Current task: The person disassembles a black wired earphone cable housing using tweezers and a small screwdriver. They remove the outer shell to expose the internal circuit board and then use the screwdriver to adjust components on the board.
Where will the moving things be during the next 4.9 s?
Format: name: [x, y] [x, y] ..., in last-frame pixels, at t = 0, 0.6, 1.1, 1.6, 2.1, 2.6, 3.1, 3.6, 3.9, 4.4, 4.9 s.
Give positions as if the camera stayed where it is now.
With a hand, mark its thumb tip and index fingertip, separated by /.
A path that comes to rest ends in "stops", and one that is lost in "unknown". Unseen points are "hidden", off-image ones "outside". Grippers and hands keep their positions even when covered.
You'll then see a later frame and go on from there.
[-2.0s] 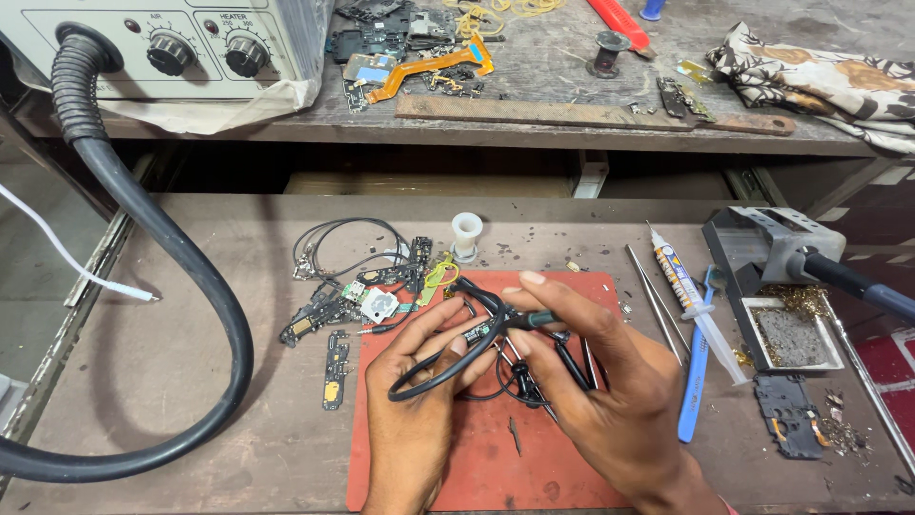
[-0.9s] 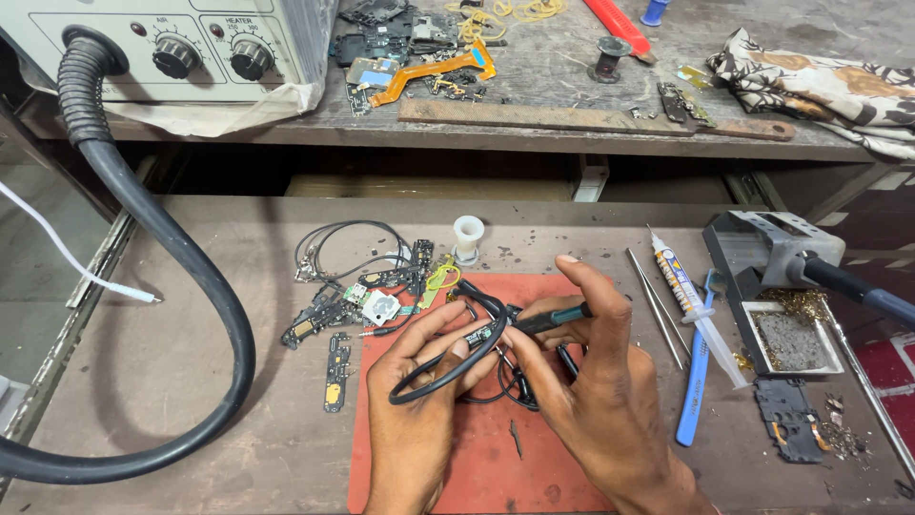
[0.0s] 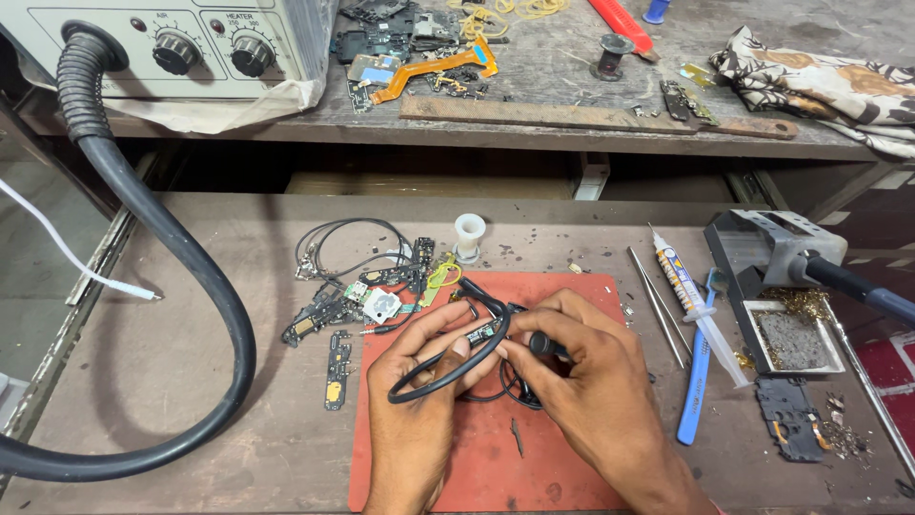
small black and teal screwdriver: [539, 343] [522, 347] [506, 363] [497, 370] [500, 375] [495, 377] [499, 371] [497, 380] [505, 377] [498, 383] [509, 374]
right hand: [504, 350]/[514, 326] [499, 354]/[511, 329] [516, 360]/[518, 329] [517, 373]/[520, 344] [509, 369]/[515, 335] [521, 371]/[508, 335] [511, 372]/[512, 336] [523, 374]/[505, 334] [511, 384]/[509, 334] [520, 378]/[505, 338] [510, 367]/[520, 337]

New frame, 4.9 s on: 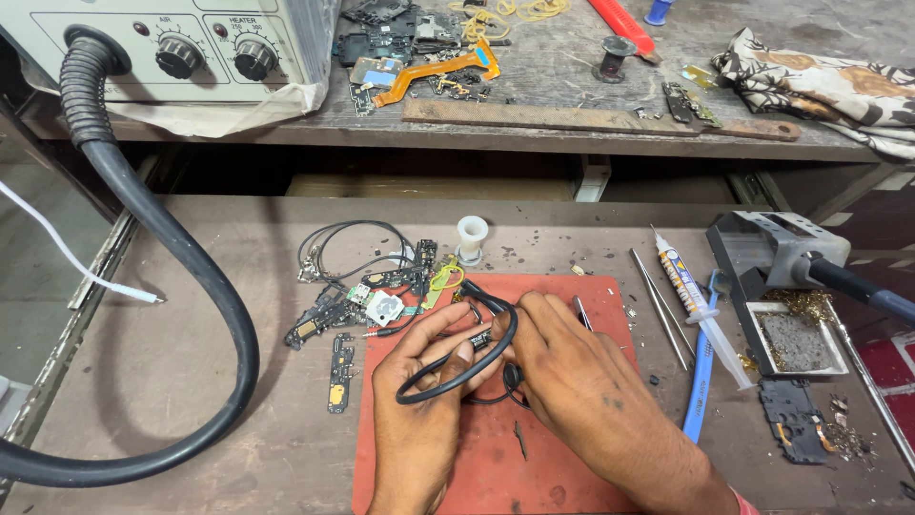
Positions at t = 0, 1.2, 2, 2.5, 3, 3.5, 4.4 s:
small black and teal screwdriver: [512, 373] [641, 350] [577, 310] [572, 298] [559, 292] stops
left hand: [469, 342]/[468, 306] [466, 341]/[477, 315] [467, 344]/[472, 310] [466, 343]/[463, 300] [464, 345]/[457, 296] [465, 349]/[446, 282] [465, 348]/[447, 280]
right hand: [513, 366]/[522, 336] [659, 262]/[608, 303] [553, 340]/[570, 261] [566, 315]/[598, 244] [551, 306]/[580, 233] [553, 305]/[584, 235] [546, 310]/[578, 237]

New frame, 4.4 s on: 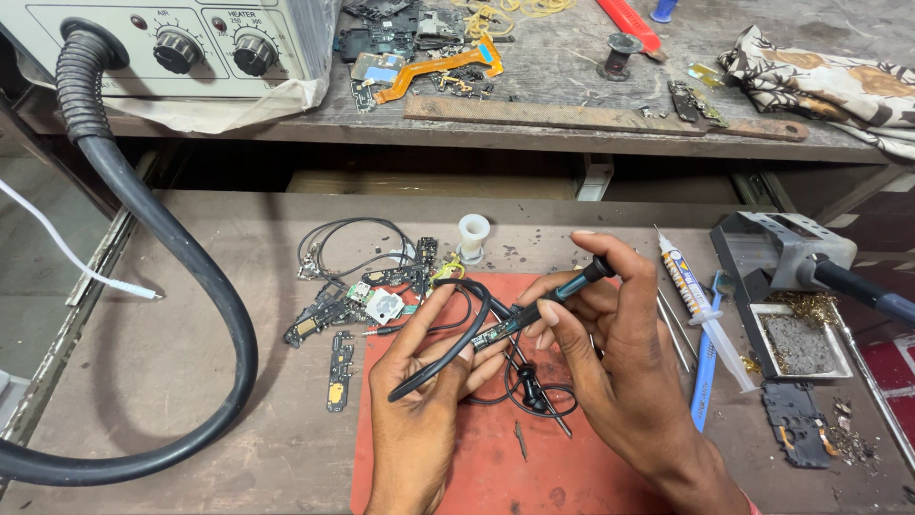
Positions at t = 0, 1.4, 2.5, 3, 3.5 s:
small black and teal screwdriver: [559, 295] [560, 308] [538, 328] [521, 360] [529, 359]
left hand: [465, 350]/[447, 281] [465, 351]/[448, 292] [465, 351]/[448, 294] [472, 352]/[452, 297] [472, 346]/[466, 307]
right hand: [547, 311]/[580, 238] [547, 322]/[571, 254] [523, 341]/[522, 318] [527, 363]/[501, 335] [522, 361]/[521, 341]

